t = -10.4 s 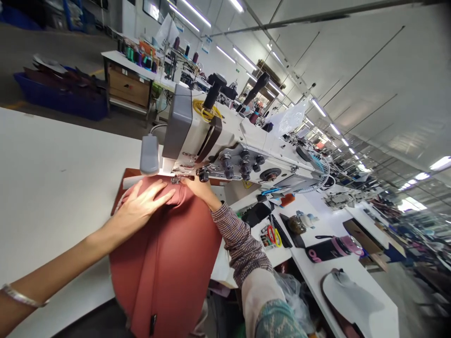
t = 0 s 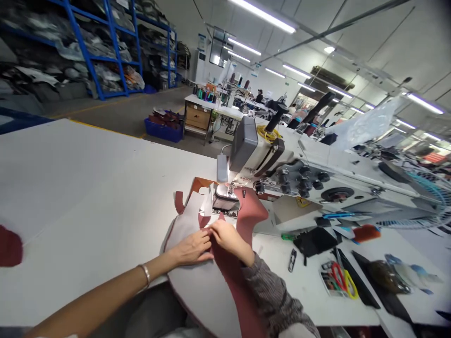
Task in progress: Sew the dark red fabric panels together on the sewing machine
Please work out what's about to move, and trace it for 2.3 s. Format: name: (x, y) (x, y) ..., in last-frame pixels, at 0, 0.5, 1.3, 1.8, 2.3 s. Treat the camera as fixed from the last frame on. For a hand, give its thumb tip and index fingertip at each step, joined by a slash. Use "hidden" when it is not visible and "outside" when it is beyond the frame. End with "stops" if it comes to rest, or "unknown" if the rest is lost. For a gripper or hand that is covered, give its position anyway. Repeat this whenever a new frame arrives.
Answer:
dark red and grey fabric panel: (211, 272) (212, 280) (219, 259) (222, 260) (227, 258)
left hand: (213, 257)/(207, 249) (204, 248)/(199, 249) (212, 212)/(225, 208) (218, 204)/(227, 202) (216, 203)/(227, 202)
right hand: (211, 230)/(207, 233) (211, 214)/(208, 215) (225, 200)/(228, 205) (237, 194)/(237, 197) (234, 191)/(232, 187)

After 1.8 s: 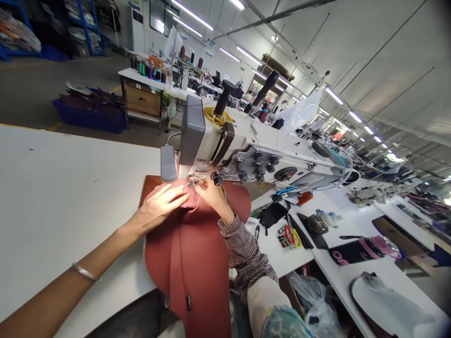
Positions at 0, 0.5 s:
right hand: (198, 185)/(199, 188) (195, 183)/(193, 178)

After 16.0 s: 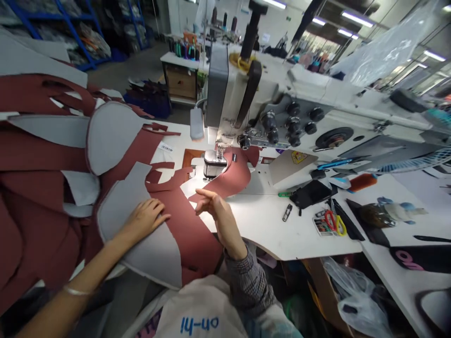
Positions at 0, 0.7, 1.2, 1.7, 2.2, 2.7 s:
dark red and grey fabric panel: (161, 228) (200, 218) (188, 244) (195, 230) (203, 221) (213, 220)
left hand: (171, 213)/(166, 212) (231, 307)/(212, 282) (189, 201)/(188, 192) (194, 181)/(208, 180) (206, 171)/(216, 171) (210, 169)/(220, 169)
right hand: (219, 197)/(196, 194) (195, 197)/(193, 194) (213, 180)/(202, 173) (203, 163)/(207, 176) (227, 161)/(226, 164) (229, 156)/(229, 160)

